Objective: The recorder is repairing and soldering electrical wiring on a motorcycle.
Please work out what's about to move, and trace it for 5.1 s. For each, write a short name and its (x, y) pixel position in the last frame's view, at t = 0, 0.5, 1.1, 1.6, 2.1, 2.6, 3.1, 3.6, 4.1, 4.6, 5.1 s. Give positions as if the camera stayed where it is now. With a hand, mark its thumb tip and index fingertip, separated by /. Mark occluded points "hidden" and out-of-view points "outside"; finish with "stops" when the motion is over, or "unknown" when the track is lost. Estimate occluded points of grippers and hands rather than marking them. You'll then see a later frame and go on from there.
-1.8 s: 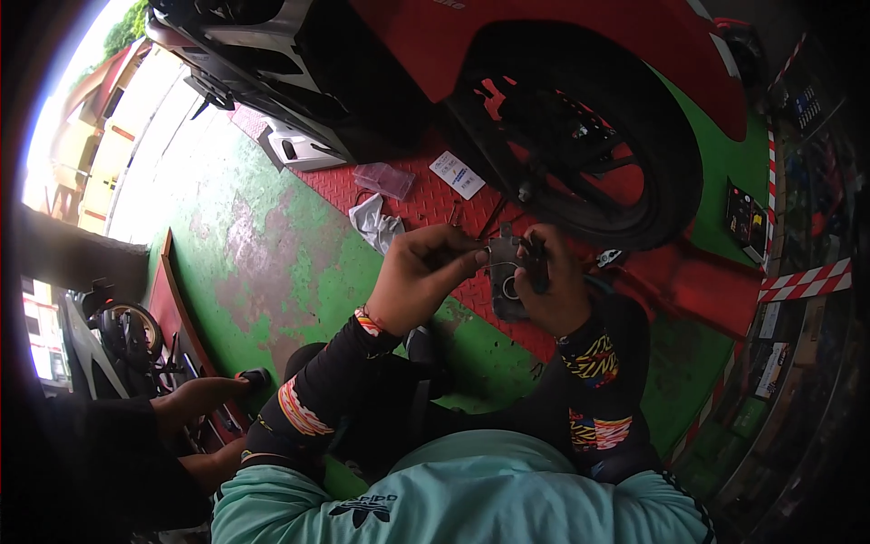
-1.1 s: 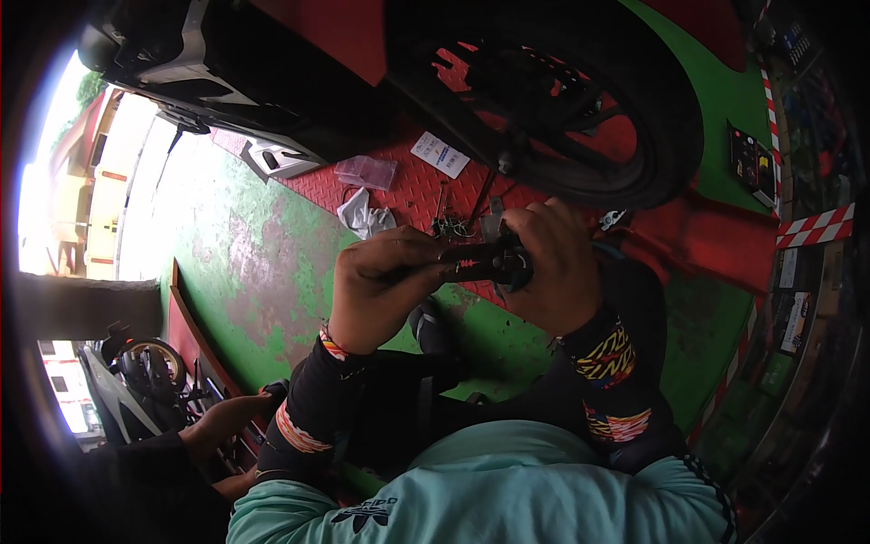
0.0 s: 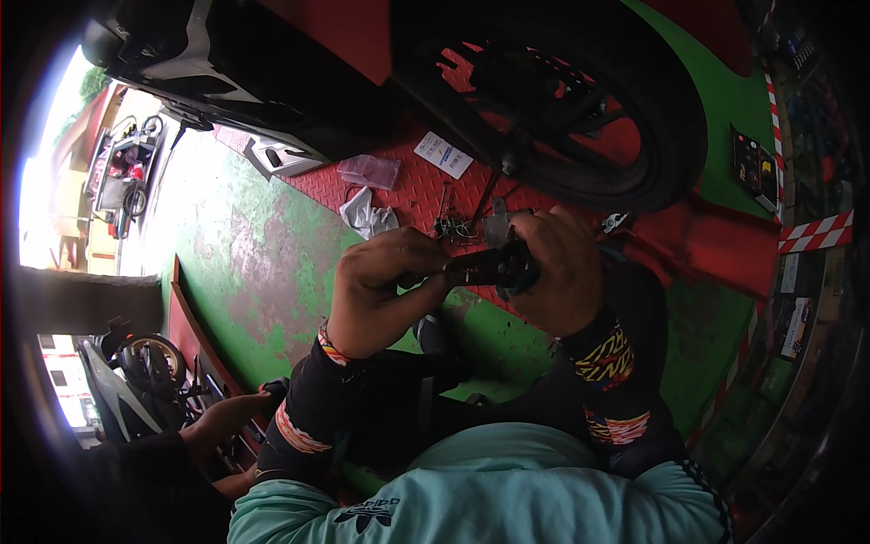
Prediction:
teal-handled wire stripper: (506, 267) (478, 268) (467, 287) (477, 263) (484, 264) (530, 227) (513, 239) (518, 241) (546, 232) (544, 229) (502, 250)
short green wire with stripped ends: (443, 273) hidden hidden (359, 215) (390, 302) (386, 261) (381, 260) (380, 257) (489, 283) (480, 262) (436, 297)
left hand: (441, 278)/(442, 267) (446, 262)/(424, 270) (448, 249)/(401, 279) (399, 213)/(365, 231) (430, 248)/(397, 221) (355, 194)/(365, 198) (343, 189)/(357, 194) (354, 189)/(372, 187) (369, 195)/(361, 174) (470, 275)/(476, 258) (449, 255)/(460, 238)
right hand: (516, 265)/(515, 221) (468, 290)/(475, 260) (451, 307)/(450, 293) (473, 288)/(493, 240) (489, 287)/(499, 230) (502, 244)/(523, 200) (479, 264)/(482, 223) (487, 264)/(484, 226) (500, 257)/(501, 215) (504, 247)/(507, 210) (502, 269)/(490, 213)

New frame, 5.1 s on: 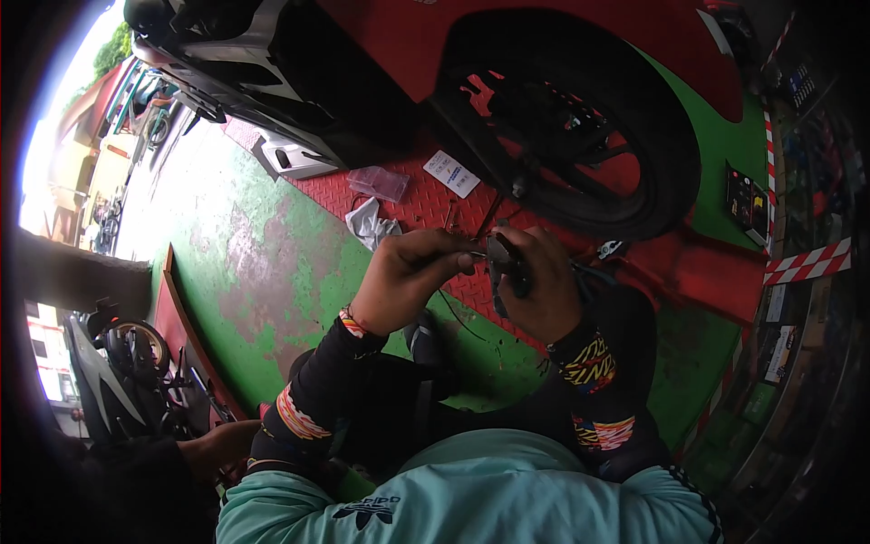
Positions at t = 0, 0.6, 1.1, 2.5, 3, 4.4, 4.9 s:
teal-handled wire stripper: (510, 264) (504, 278) (504, 278) (501, 277) (502, 279) (525, 261) (546, 251)
short green wire with stripped ends: (449, 302) (462, 309) (468, 308) (468, 301) (472, 298) (402, 229) (392, 270)
left hand: (464, 264)/(475, 250) (465, 275)/(469, 266) (463, 273)/(470, 264) (459, 266)/(469, 254) (459, 263)/(470, 254) (435, 234)/(396, 252) (371, 194)/(383, 219)
right hand: (508, 282)/(503, 229) (498, 283)/(495, 239) (492, 285)/(496, 239) (494, 288)/(496, 237) (491, 293)/(496, 240) (505, 274)/(508, 244) (539, 268)/(553, 223)

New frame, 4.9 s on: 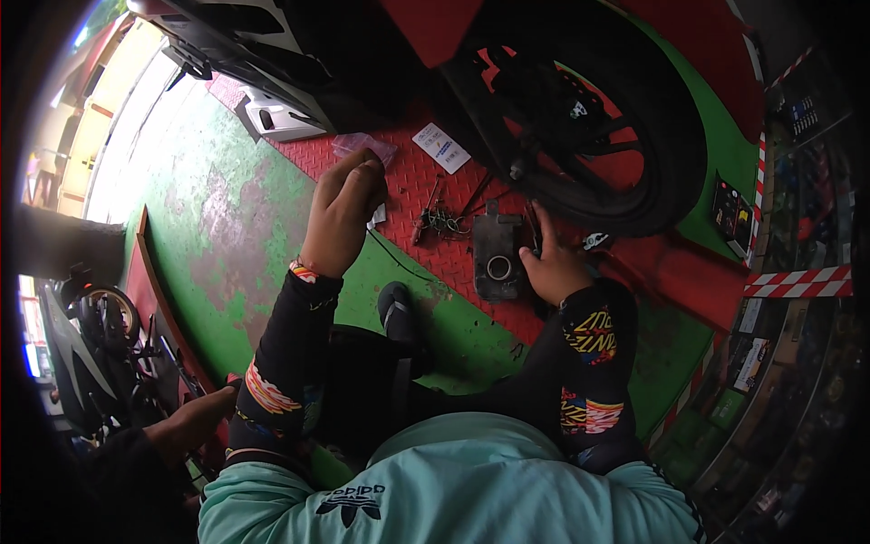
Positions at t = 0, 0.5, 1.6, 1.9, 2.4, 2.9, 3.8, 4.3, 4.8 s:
teal-handled wire stripper: (534, 237) (505, 243) (503, 222) (532, 212) (616, 248) (444, 74) hidden hidden hidden
short green wire with stripped ends: (381, 245) (404, 188) (341, 110) (131, 132) hidden hidden hidden outside hidden
left hand: (365, 160)/(375, 189) (396, 185)/(414, 177) (341, 132)/(356, 122) (122, 101)/(137, 109) unknown
right hand: (525, 253)/(545, 209) (500, 265)/(507, 227) (492, 230)/(512, 222) (530, 212)/(527, 211) (656, 259)/(582, 195) (413, 349)/outside unknown

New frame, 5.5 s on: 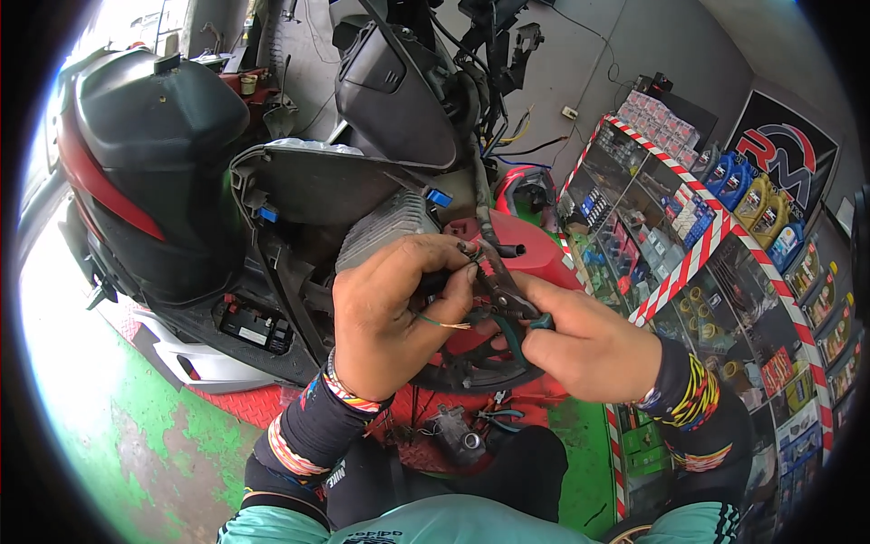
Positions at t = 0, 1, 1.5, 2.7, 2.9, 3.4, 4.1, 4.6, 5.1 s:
teal-handled wire stripper: (510, 302) (509, 309) (505, 314) (525, 314) (519, 313) (528, 314) (512, 350) (512, 428) (504, 419)
short green wire with stripped ends: (430, 321) (426, 314) (437, 314) (439, 313) (438, 313) (439, 314) (428, 309) (388, 298) (339, 404)
black motorcycle wiring connector with leads: (436, 282) (435, 282) (448, 286) (471, 265) (470, 267) (470, 268) (453, 269) hidden hidden
left hand: (464, 276)/(459, 259) (460, 274)/(451, 261) (461, 277)/(458, 267) (456, 279)/(458, 271) (455, 277)/(458, 268) (457, 276)/(459, 270) (451, 275)/(451, 265) (411, 252)/(419, 216) (362, 343)/(333, 307)
right hand: (527, 339)/(481, 296) (523, 340)/(492, 288) (515, 352)/(480, 313) (516, 344)/(504, 271) (516, 367)/(479, 304) (518, 350)/(499, 284) (513, 381)/(459, 330) (509, 446)/(499, 420) (511, 446)/(503, 423)

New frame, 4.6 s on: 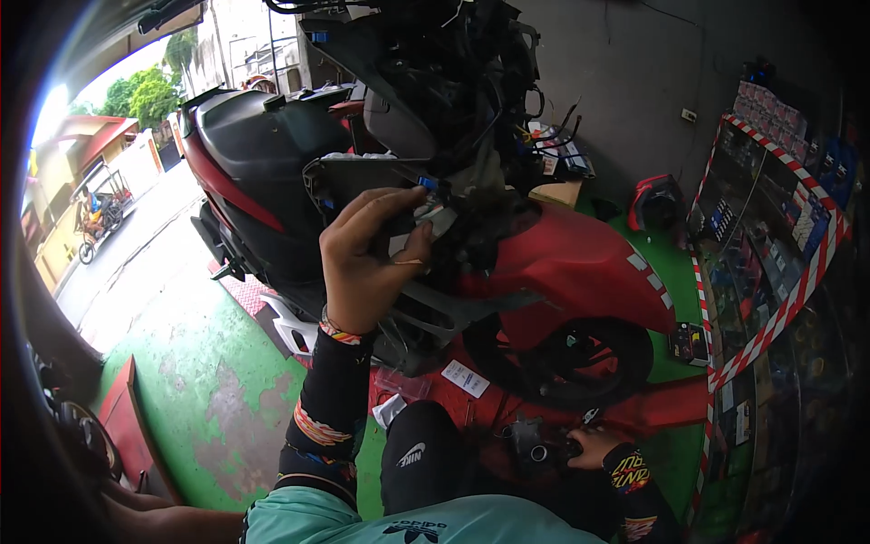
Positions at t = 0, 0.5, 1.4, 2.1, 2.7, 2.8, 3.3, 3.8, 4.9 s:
teal-handled wire stripper: (571, 445) (584, 439) (599, 438) (690, 448) hidden hidden hidden hidden hidden
short green wire with stripped ends: (397, 262) (345, 335) hidden hidden hidden hidden hidden hidden hidden
left hand: (423, 230)/(420, 200) (378, 297)/(352, 262) (544, 424)/(548, 410) (517, 436)/(527, 403) (725, 486)/(720, 481) (733, 508)/(732, 500) unknown
right hand: (568, 465)/(570, 437) (585, 471)/(586, 446) (599, 452)/(618, 431) outside/(687, 540) unknown

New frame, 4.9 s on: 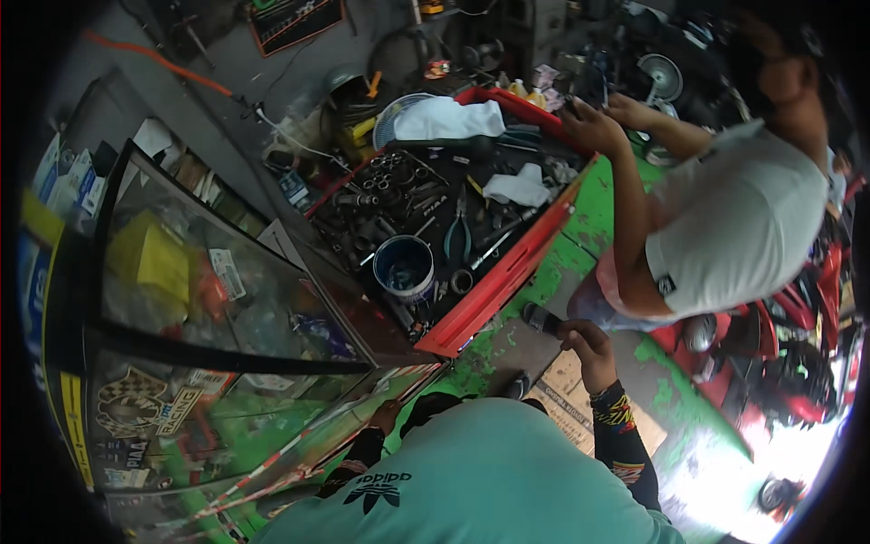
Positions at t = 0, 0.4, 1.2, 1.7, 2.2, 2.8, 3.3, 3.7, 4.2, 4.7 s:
left hand: (405, 410)/(400, 400) (411, 416)/(407, 411) (402, 409)/(385, 401) (437, 397)/(422, 390) (487, 307)/(477, 296) (638, 347)/(628, 337) (685, 284)/(676, 278) (640, 211)/(626, 208) (581, 200)/(565, 201) (519, 143)/(506, 151)
right hand: (572, 336)/(566, 331) (511, 302)/(505, 266) (515, 282)/(510, 256) (567, 266)/(556, 253) (604, 336)/(602, 333) (717, 363)/(712, 363) (730, 377)/(727, 378) (757, 291)/(753, 289) (712, 184)/(709, 184) (658, 133)/(655, 131)

